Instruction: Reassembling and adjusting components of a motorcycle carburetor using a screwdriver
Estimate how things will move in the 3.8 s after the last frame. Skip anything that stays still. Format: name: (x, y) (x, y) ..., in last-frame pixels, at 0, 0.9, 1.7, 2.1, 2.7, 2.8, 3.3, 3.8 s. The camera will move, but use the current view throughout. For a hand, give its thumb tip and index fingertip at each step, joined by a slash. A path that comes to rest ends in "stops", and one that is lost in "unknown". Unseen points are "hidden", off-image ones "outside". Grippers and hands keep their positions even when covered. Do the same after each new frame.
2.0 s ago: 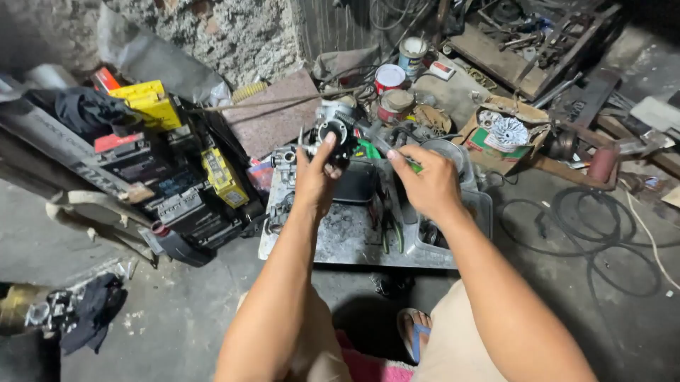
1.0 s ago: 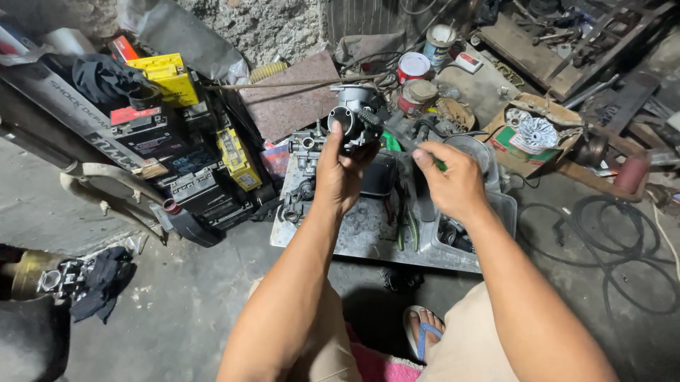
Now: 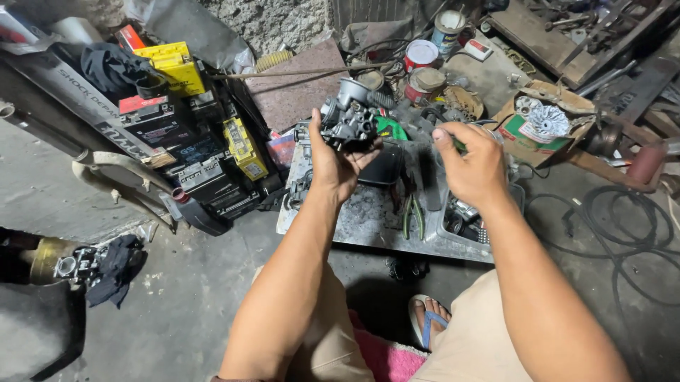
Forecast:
silver and black carburetor: (350, 117) (362, 128) (364, 126) (364, 127) (369, 129) (370, 130) (380, 138) (383, 140)
small wire brush with green handle: (419, 122) (426, 128) (420, 135) (414, 138) (410, 141) stops
left hand: (311, 111)/(355, 124) (331, 110)/(372, 132) (346, 109)/(354, 125) (337, 112)/(373, 132) (342, 113)/(381, 136) (343, 114)/(382, 137) (354, 116)/(390, 144) (361, 116)/(391, 144)
right hand: (438, 132)/(437, 132) (447, 132)/(458, 137) (434, 142)/(448, 139) (434, 144)/(439, 165) (426, 144)/(440, 145) stops

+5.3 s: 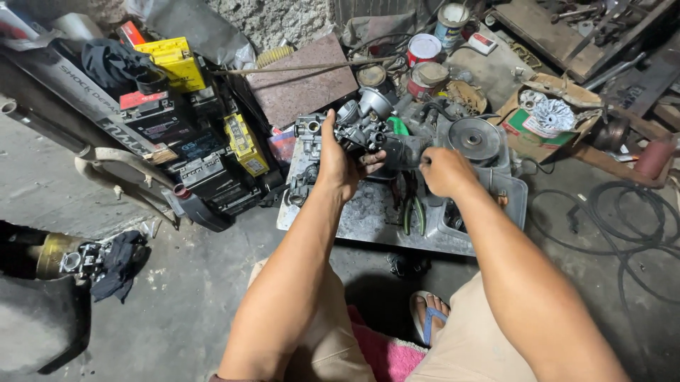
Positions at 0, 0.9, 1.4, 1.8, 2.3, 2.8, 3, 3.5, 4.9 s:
silver and black carburetor: (361, 123) (349, 118) (347, 113) (347, 110) (344, 107) (341, 107) (347, 106) (348, 105) (351, 113)
small wire brush with green handle: (407, 152) (428, 120) (408, 127) (405, 125) (408, 121) (396, 132) (398, 124) (404, 120) (414, 122)
left hand: (329, 107)/(374, 127) (318, 110)/(361, 128) (317, 104)/(354, 123) (315, 102)/(353, 117) (308, 104)/(350, 111) (301, 106)/(350, 112) (312, 106)/(352, 113) (320, 104)/(349, 106) (307, 112)/(358, 120)
right hand: (424, 167)/(422, 161) (451, 127)/(455, 146) (428, 133)/(448, 136) (420, 136)/(437, 139) (425, 131)/(440, 140) (416, 137)/(428, 150) (412, 135)/(427, 140) (421, 134)/(435, 140) (433, 124)/(444, 134)

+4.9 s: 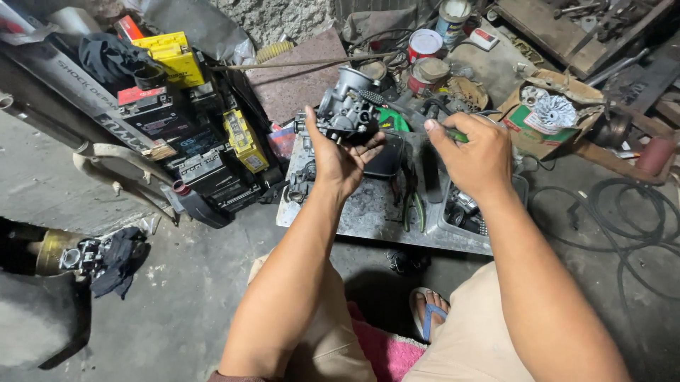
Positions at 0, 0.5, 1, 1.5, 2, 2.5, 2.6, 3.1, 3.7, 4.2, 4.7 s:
silver and black carburetor: (350, 108) (358, 109) (352, 108) (355, 110) (365, 122) (368, 129) (373, 136) (376, 134) (373, 128) (375, 126) (365, 121)
small wire brush with green handle: (412, 117) (413, 116) (410, 117) (412, 118) (422, 121) (433, 127) (431, 137) (432, 129) (429, 126) (427, 126) (445, 105)
left hand: (305, 107)/(357, 115) (315, 103)/(367, 115) (309, 106)/(360, 117) (314, 102)/(365, 117) (331, 98)/(376, 125) (339, 97)/(368, 129) (348, 95)/(366, 122) (355, 98)/(369, 132) (353, 96)/(359, 133) (355, 96)/(362, 131) (332, 102)/(369, 132)
right hand: (431, 119)/(443, 129) (433, 118)/(443, 130) (429, 122)/(440, 132) (431, 121)/(440, 134) (444, 128)/(453, 143) (451, 138)/(469, 149) (451, 142)/(463, 158) (447, 130)/(469, 131) (444, 127)/(467, 124) (444, 129)/(466, 124) (467, 113)/(478, 122)

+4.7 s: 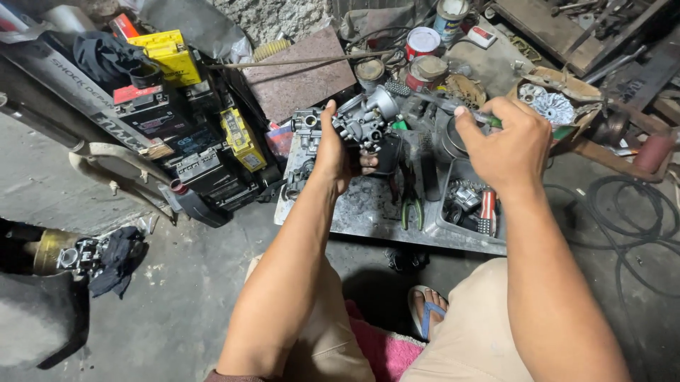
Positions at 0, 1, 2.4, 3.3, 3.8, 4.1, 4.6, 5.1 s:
silver and black carburetor: (362, 120) (345, 107) (354, 113) stops
small wire brush with green handle: (443, 104) (412, 116) (408, 117) (418, 110) (413, 121) (417, 119) stops
left hand: (329, 101)/(366, 131) (306, 105)/(356, 118) (316, 102)/(366, 119) stops
right hand: (465, 111)/(476, 120) (431, 121)/(445, 131) (431, 132)/(436, 155) (434, 116)/(448, 124) (434, 125)/(440, 148) (437, 130)/(444, 139) (432, 120)/(445, 122) (432, 117)/(444, 145)

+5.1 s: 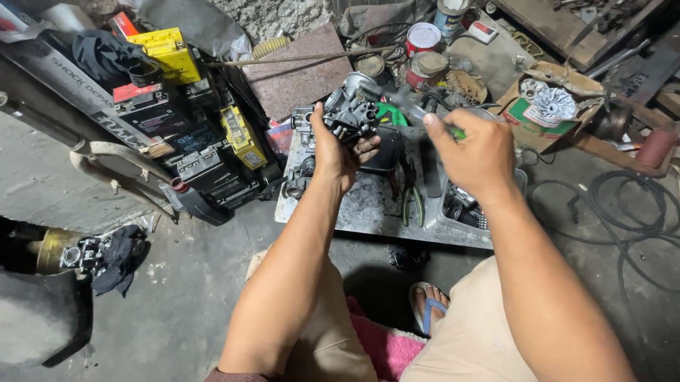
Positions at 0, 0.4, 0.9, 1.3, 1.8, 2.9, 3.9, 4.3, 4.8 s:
silver and black carburetor: (352, 109) (351, 106) (350, 105) (351, 105) (349, 92) (345, 90) (345, 91) (344, 89) (360, 93)
small wire brush with green handle: (413, 110) (398, 119) (408, 112) (396, 122) (389, 117) (425, 98) (400, 135) (434, 87) (422, 96)
left hand: (317, 100)/(364, 116) (315, 100)/(360, 114) (313, 101)/(362, 111) (319, 98)/(358, 114) (347, 103)/(345, 105) (314, 92)/(346, 94) (316, 88)/(341, 91) (343, 96)/(340, 103) (359, 107)/(344, 109)
right hand: (430, 111)/(442, 139) (416, 132)/(426, 138) (426, 120)/(433, 136) (415, 133)/(426, 144) (396, 140)/(406, 156) (438, 125)/(431, 129) (418, 151)/(421, 150) (453, 104)/(453, 120) (436, 105)/(449, 122)

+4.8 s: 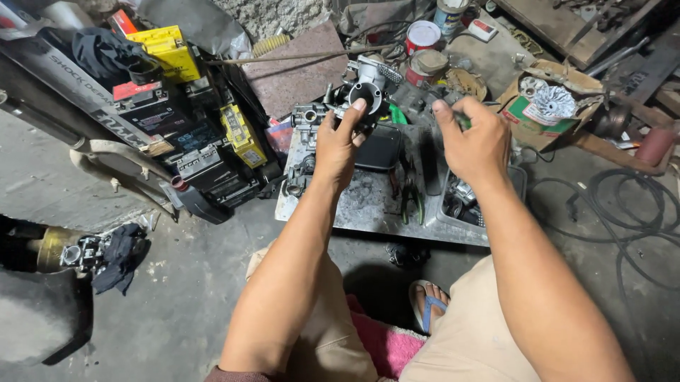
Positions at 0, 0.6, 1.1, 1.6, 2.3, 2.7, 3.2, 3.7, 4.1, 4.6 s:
small wire brush with green handle: (424, 95) (417, 103) (422, 109) (423, 113) (423, 118) (419, 132) (419, 118) (422, 102) (427, 104) (430, 111)
left hand: (361, 107)/(347, 109) (366, 107)/(357, 106) (378, 115)/(361, 101) (378, 120)/(324, 72) (379, 123)/(316, 69) (384, 133)/(327, 71) (392, 127)/(324, 70) (394, 128)/(325, 73) (385, 123)/(314, 67) (365, 112)/(296, 79)
right hand: (438, 105)/(451, 122) (434, 108)/(443, 131) (440, 114)/(447, 142) (437, 118)/(453, 138) (435, 122)/(458, 129) (433, 133)/(456, 158) (432, 122)/(459, 146) (441, 116)/(457, 123) (445, 122)/(457, 126) (449, 121)/(459, 129)

